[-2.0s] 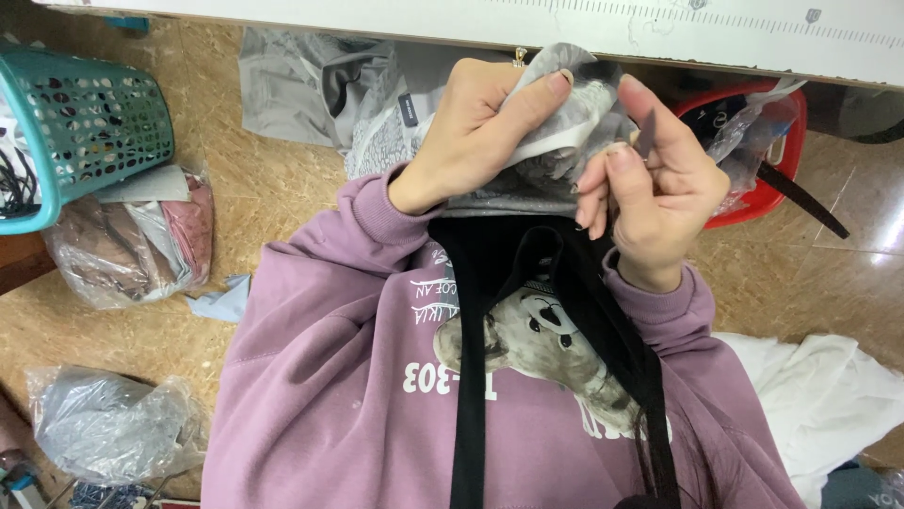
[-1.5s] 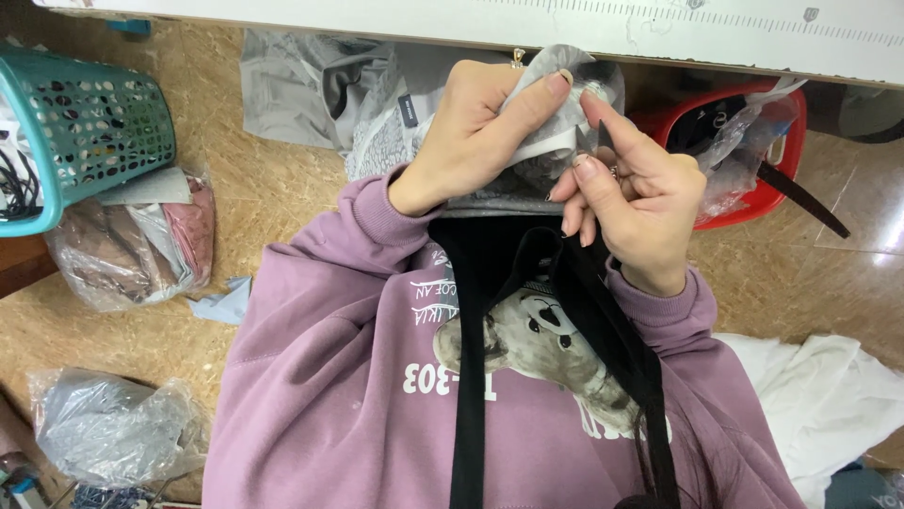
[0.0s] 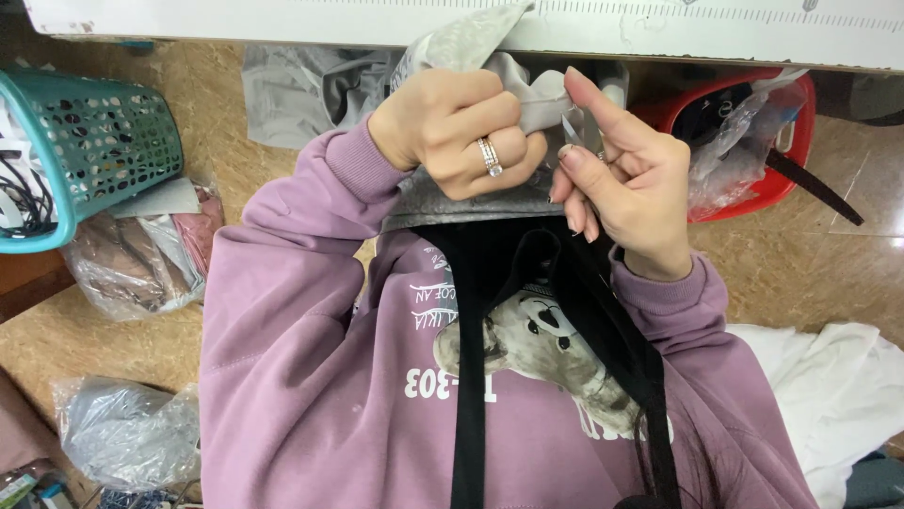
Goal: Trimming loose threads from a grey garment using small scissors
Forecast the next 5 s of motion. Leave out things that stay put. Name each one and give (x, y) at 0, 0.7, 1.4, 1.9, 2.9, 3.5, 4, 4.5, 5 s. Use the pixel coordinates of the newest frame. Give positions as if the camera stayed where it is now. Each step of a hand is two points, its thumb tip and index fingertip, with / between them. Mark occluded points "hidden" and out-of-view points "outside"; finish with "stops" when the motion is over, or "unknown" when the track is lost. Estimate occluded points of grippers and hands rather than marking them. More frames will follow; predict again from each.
grey patterned garment: (525, 120) (533, 117) (536, 120) (536, 122) (544, 164) (537, 162) (529, 163) stops
small metal thread scissors: (582, 141) (581, 140) (591, 138) (579, 138) (605, 146) (640, 118) (611, 122) (725, 70) (630, 82)
left hand: (534, 138)/(535, 136) (534, 146)/(497, 150) (537, 137)/(510, 148) (536, 146)/(494, 156) (539, 126)/(512, 142) (534, 110)/(507, 126) (525, 100)/(496, 120) (536, 98)/(514, 118) (526, 94)/(486, 119)
right hand: (565, 147)/(575, 73) (562, 148)/(565, 77) (575, 143)/(577, 77) (564, 150)/(562, 82) (582, 111)/(574, 104) (607, 89)/(606, 88) (572, 82)/(567, 82) (688, 32)/(676, 39) (576, 78)/(569, 62)

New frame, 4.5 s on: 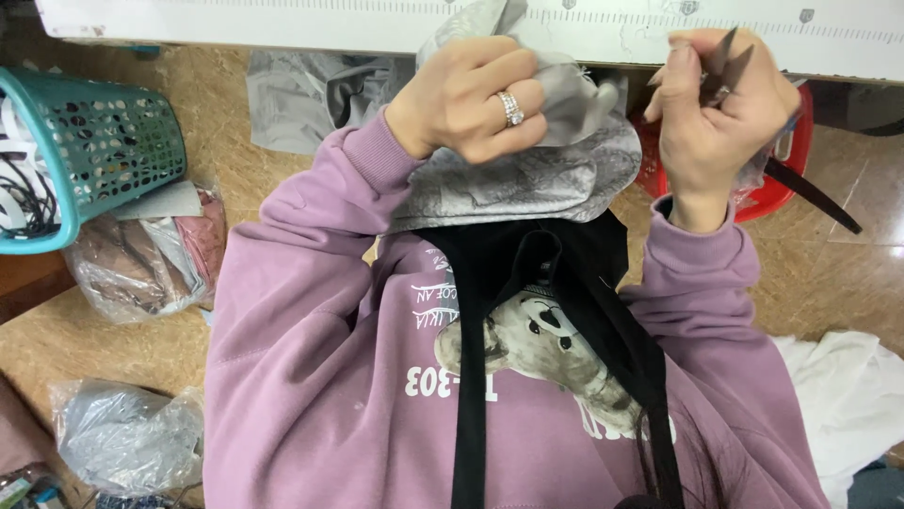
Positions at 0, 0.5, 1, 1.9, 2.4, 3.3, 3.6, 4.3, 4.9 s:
small metal thread scissors: (720, 78) (628, 88) (660, 81) (697, 69) (640, 80) (619, 106) (626, 100) (780, 70) (628, 103)
left hand: (538, 102)/(516, 122) (528, 99)/(488, 123) (520, 92)/(482, 123) (529, 92)/(504, 117) (538, 110)/(536, 109) (534, 87)/(550, 59) (545, 84)/(527, 99) (534, 87)/(515, 104) (526, 115)/(496, 140)
right hand: (685, 41)/(673, 47) (576, 84)/(569, 68) (608, 67)/(617, 90) (643, 53)/(625, 67) (589, 70)/(587, 43) (589, 88)/(583, 98) (572, 115)/(576, 121) (726, 13)/(722, 43) (551, 101)/(572, 105)

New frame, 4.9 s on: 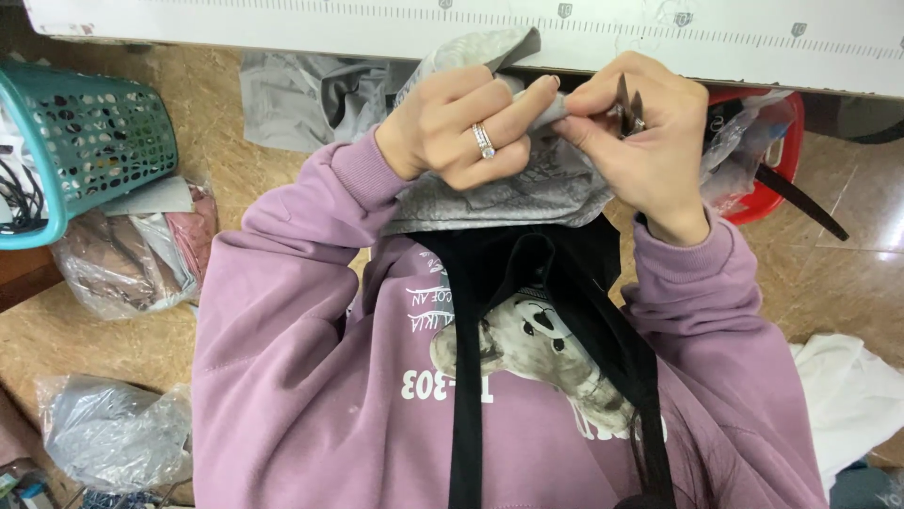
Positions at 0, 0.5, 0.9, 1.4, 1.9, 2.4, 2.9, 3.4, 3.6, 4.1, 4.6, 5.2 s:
grey patterned garment: (534, 173) (531, 174) (537, 171) (533, 175) (528, 155) (507, 153) (518, 159) stops
small metal thread scissors: (627, 113) (654, 74) (627, 143) (623, 120) (720, 58) (579, 143) (582, 142) (577, 145) (576, 142) (639, 149) (650, 116) (650, 78)
left hand: (526, 125)/(496, 149) (533, 116)/(506, 136) (527, 111)/(506, 126) (543, 112)/(514, 128) (520, 79)/(520, 76) (521, 77)/(496, 130) (531, 103)/(535, 135) (532, 104)/(508, 142) (531, 105)/(538, 135) (538, 107)/(504, 142) (536, 102)/(534, 114) (551, 59)/(527, 92)
right hand: (550, 109)/(571, 114) (616, 84)/(596, 99) (578, 95)/(572, 91) (599, 74)/(599, 75) (677, 28)/(699, 20) (565, 152)/(568, 93) (567, 151)/(571, 88) (563, 155)/(570, 92) (563, 153)/(568, 92) (587, 133)/(606, 84) (615, 83)/(615, 93) (576, 64)/(583, 44)

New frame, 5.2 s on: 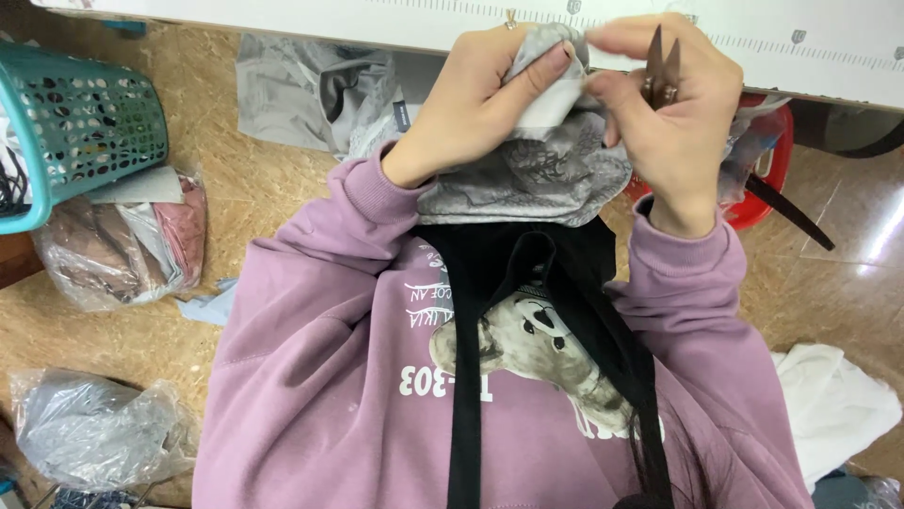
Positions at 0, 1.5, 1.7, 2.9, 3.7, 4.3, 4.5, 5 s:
grey patterned garment: (534, 153) (528, 161) (518, 171) (525, 164) (512, 147) (520, 133) (523, 136) (527, 145)
small metal thread scissors: (660, 78) (611, 81) (576, 118) (620, 108) (663, 120) (600, 102) (589, 110) (589, 120)
left hand: (565, 53)/(538, 87) (537, 91)/(513, 108) (535, 95)/(505, 117) (530, 101)/(495, 122) (512, 40)/(491, 62) (535, 49)/(514, 103) (545, 60)/(577, 85) (550, 71)/(511, 112)
right hand: (588, 61)/(595, 42) (593, 93)/(582, 37) (552, 130)/(541, 64) (566, 87)/(573, 93) (622, 83)/(626, 98) (576, 114)/(572, 64) (569, 121)/(567, 60) (567, 128)/(568, 65)

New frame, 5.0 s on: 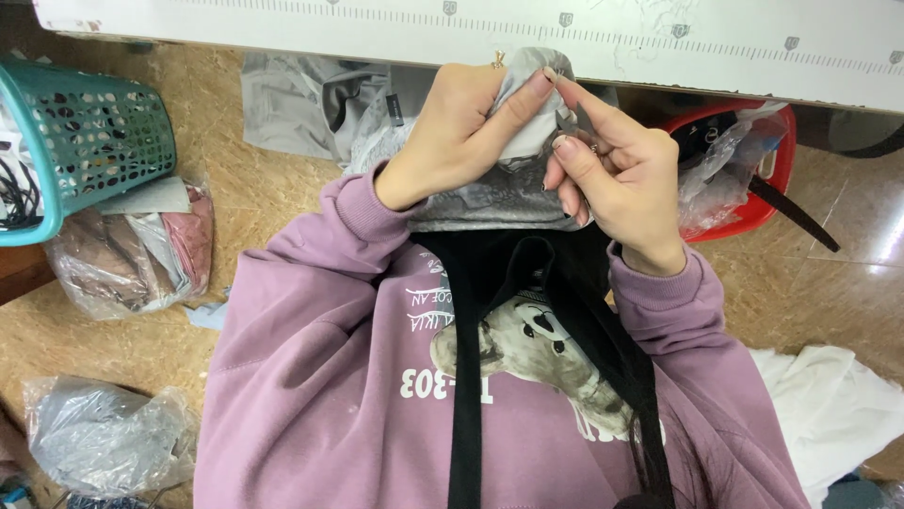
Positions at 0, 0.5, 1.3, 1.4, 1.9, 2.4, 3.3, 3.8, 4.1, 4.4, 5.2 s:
small metal thread scissors: (582, 131) (592, 129) (623, 139) (620, 137) (585, 140) (768, 46) (583, 113) (604, 95) (617, 114) (624, 96) (643, 105)
left hand: (540, 87)/(504, 126) (548, 91)/(508, 134) (550, 76)/(529, 110) (552, 78)/(560, 97) (554, 70)/(521, 91) (513, 63)/(516, 47) (527, 92)/(492, 110) (527, 85)/(500, 107) (543, 88)/(509, 105) (539, 58)/(517, 80) (548, 61)/(518, 86)
right hand: (560, 140)/(560, 78) (578, 134)/(572, 83) (587, 113)/(585, 123) (575, 113)/(577, 126) (564, 112)/(570, 125) (707, 1)/outside (560, 119)/(554, 62) (570, 97)/(573, 49) (562, 75)/(571, 79) (597, 70)/(602, 79) (559, 91)/(589, 55)

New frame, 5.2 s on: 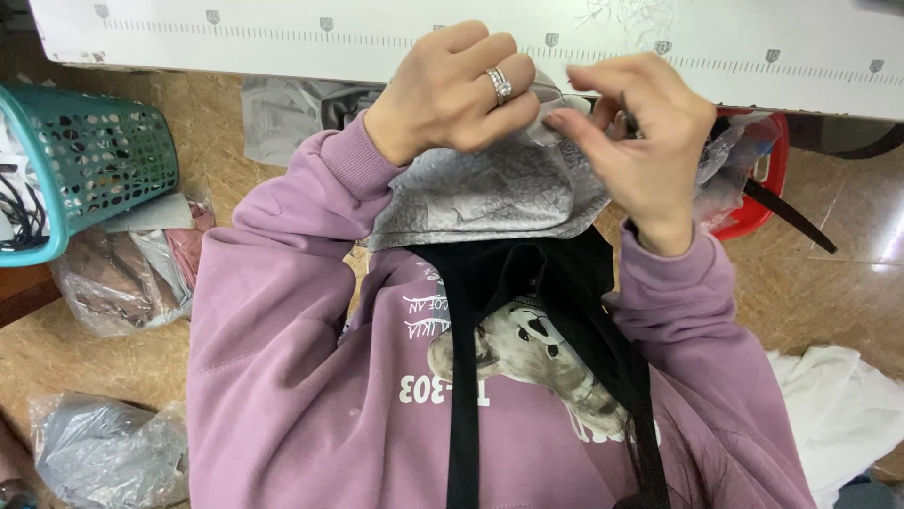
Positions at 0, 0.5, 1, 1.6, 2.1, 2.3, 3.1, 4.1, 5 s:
grey patterned garment: (506, 173) (502, 173) (495, 175) (495, 192) (504, 180) (503, 183) (497, 172) (494, 176) (481, 178)
small metal thread scissors: (627, 119) (602, 133) (587, 148) (586, 163) (671, 95) (606, 123) (584, 155) (549, 168) (577, 166)
left hand: (532, 81)/(505, 104) (532, 84)/(503, 110) (539, 109)/(502, 122) (504, 138)/(462, 147) (514, 101)/(516, 98) (506, 99)/(526, 93) (509, 109)/(498, 147) (500, 103)/(469, 163) (512, 132)/(496, 146)
right hand: (545, 107)/(573, 72) (581, 112)/(576, 114) (552, 141)/(550, 138) (540, 128)/(544, 121) (610, 77)/(619, 56) (550, 113)/(558, 121) (553, 167)/(547, 110) (527, 174)/(521, 106) (532, 150)/(538, 170)

